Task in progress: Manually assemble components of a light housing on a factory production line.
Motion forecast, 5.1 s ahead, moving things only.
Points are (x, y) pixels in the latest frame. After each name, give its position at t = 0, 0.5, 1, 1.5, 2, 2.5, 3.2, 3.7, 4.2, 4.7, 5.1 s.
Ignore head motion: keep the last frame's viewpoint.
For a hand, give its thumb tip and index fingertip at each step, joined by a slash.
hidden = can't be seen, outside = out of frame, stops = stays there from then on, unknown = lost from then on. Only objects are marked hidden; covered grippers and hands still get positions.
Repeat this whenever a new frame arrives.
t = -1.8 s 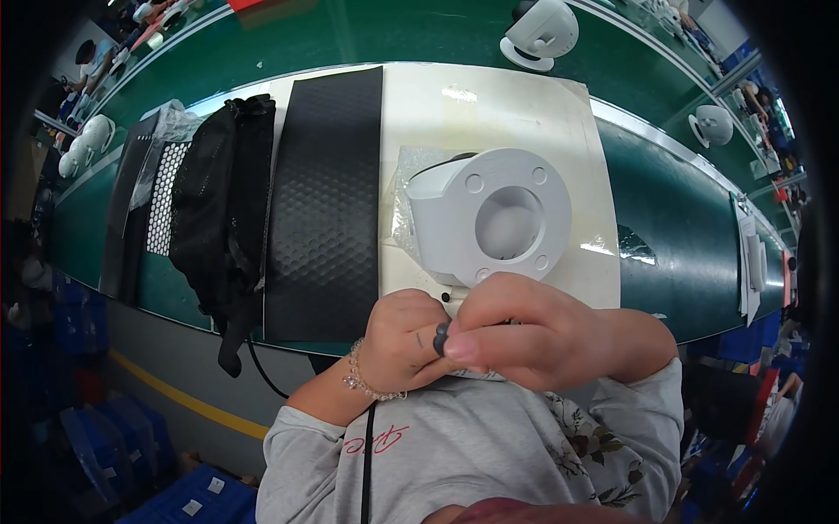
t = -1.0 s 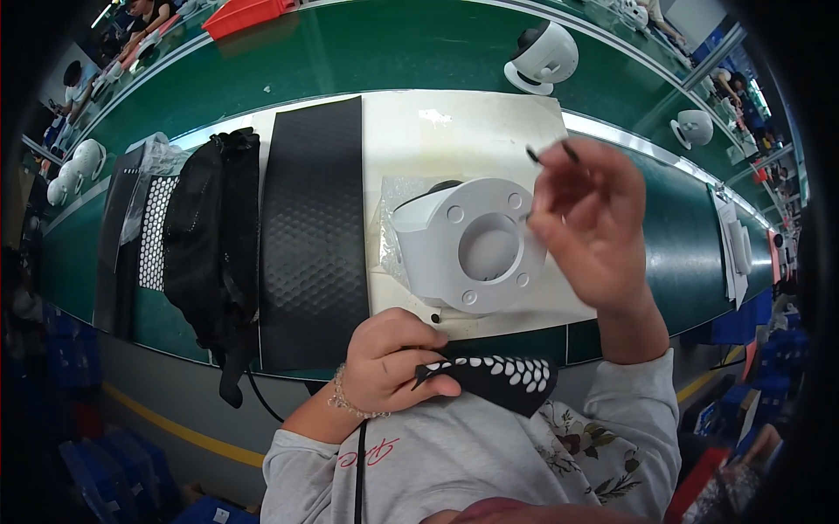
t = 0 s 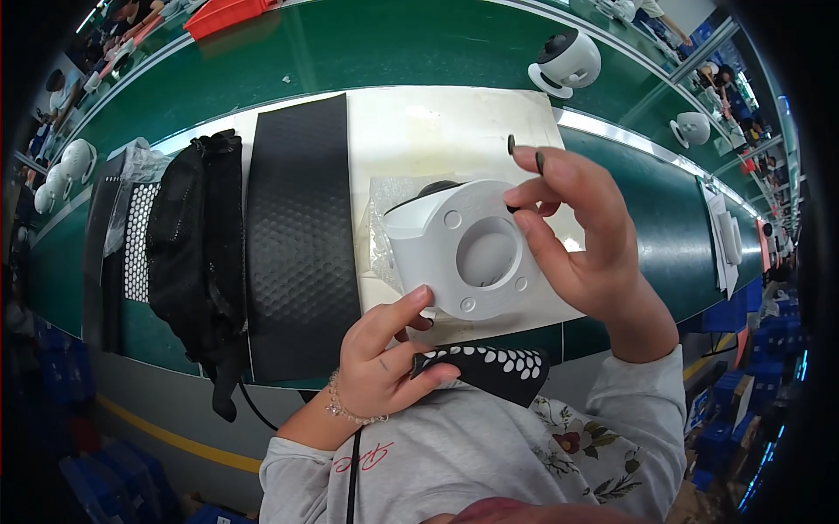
white round light housing with base: (566, 62) (566, 62) (566, 62) (566, 62) (566, 62) (643, 96) (630, 153) stops
black perforated sheet of adhesive pads: (488, 368) (486, 366) (487, 366) (487, 366) (471, 385) (476, 383) (452, 428) (445, 422) (446, 416) (470, 404) (481, 387)
small black round rubber pad: (511, 144) (508, 158) (485, 221) (471, 211) (457, 202) stops
small black round rubber pad: (539, 161) (544, 118) (511, 181) (442, 214) hidden hidden hidden hidden hidden (563, 292) (505, 256)
small black round rubber pad: (430, 321) (430, 321) (430, 321) (430, 321) (430, 321) (430, 321) (430, 321) (411, 322) (439, 355) (507, 321) (473, 302)
left hand: (454, 371)/(422, 351) (451, 366)/(410, 352) (453, 365)/(415, 348) (453, 364)/(410, 352) (431, 375)/(414, 351) (433, 382)/(412, 355) (422, 457)/(409, 430) (418, 450)/(403, 423) (418, 437)/(401, 415) (431, 397)/(422, 379) (452, 374)/(434, 357)
right hand: (533, 216)/(538, 156) (532, 211)/(543, 112) (510, 230)/(516, 157) (502, 254)/(461, 215) (571, 107)/(583, 85) (586, 131)/(601, 108) (477, 368)/(464, 353) (453, 342)/(421, 326) (461, 357)/(448, 351) (518, 323)/(557, 295) (491, 303)/(507, 249)

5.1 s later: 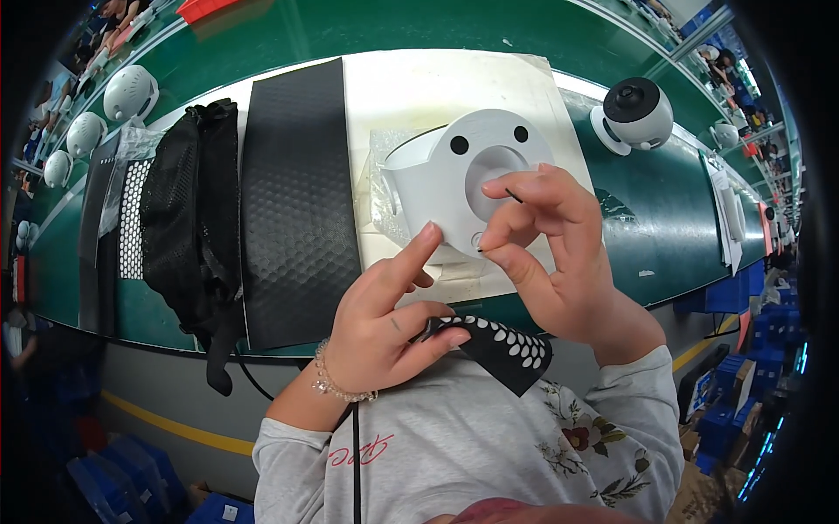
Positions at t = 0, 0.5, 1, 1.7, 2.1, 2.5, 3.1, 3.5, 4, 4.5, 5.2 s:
white round light housing with base: (468, 181) (468, 181) (468, 181) (468, 181) (468, 181) (468, 181) (487, 56) (517, 7) outside stops
white round light housing with base: (634, 115) (634, 115) (634, 115) (634, 115) (634, 115) (634, 115) (634, 115) (634, 115) (634, 115) (586, 127) (468, 165)
black perforated sheet of adhesive pads: (492, 347) (492, 339) (497, 339) (489, 340) (490, 339) (491, 339) (459, 344) (460, 343) (455, 354) (461, 353) (443, 310)
small black round rubber pad: (520, 134) (520, 134) (520, 134) (520, 134) (520, 134) (520, 134) (537, 21) hidden hidden hidden hidden
small black round rubber pad: (459, 145) (459, 145) (459, 145) (459, 145) (459, 145) (459, 145) (488, 30) hidden hidden hidden hidden
small black round rubber pad: (514, 195) (536, 250) (531, 233) (535, 231) (526, 234) (527, 229) hidden hidden hidden hidden hidden
small black round rubber pad: (481, 249) (475, 246) (466, 257) (466, 257) (466, 257) (466, 257) (519, 108) hidden hidden hidden hidden
left hand: (460, 334)/(440, 315) (455, 325)/(427, 313) (455, 323)/(430, 307) (451, 323)/(427, 307) (451, 324)/(427, 308) (450, 323)/(425, 309) (414, 329)/(388, 319) (416, 327)/(388, 324) (412, 347)/(408, 316) (421, 348)/(417, 320) (424, 298)/(409, 278)
right hand: (501, 250)/(516, 183) (514, 259)/(522, 216) (536, 233)/(536, 221) (544, 234)/(542, 221) (531, 245)/(536, 226) (525, 271)/(556, 198) (562, 81)/(542, 69) (502, 48)/(503, 45) (562, 143)/(578, 122) (632, 116)/(633, 92) (465, 342)/(461, 280)

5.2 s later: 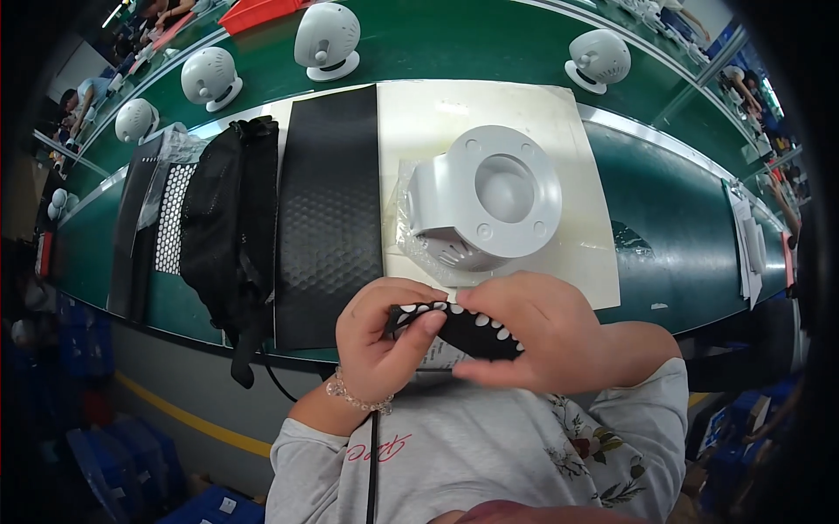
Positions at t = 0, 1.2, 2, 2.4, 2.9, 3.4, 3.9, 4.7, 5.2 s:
black perforated sheet of adhesive pads: (455, 327) (442, 333) (455, 339) (456, 332) (437, 338) (470, 332) (476, 330) stops
small black round rubber pad: hidden (468, 318) (461, 316) (478, 333) (469, 394) (519, 293) (591, 60) (487, 106) (447, 170)
small black round rubber pad: hidden hidden hidden (450, 309) (461, 353) (493, 286) (553, 102) (490, 178) (482, 177)
small black round rubber pad: hidden hidden hidden hidden hidden (481, 307) (541, 159) (535, 166) hidden
left hand: (440, 316)/(428, 297) (463, 357)/(425, 332) (464, 361)/(440, 345) (460, 355)/(437, 332) (464, 371)/(427, 338) (444, 343)/(416, 319) (455, 336)/(453, 312) (449, 325)/(450, 306) (454, 327)/(451, 313)
right hand: (473, 359)/(472, 302) (479, 343)/(482, 322) (470, 355)/(469, 316) (468, 346)/(486, 325) (474, 377)/(476, 385) (496, 351)/(520, 282) (556, 169)/(593, 65) (516, 177)/(503, 97) (514, 215)/(476, 181)

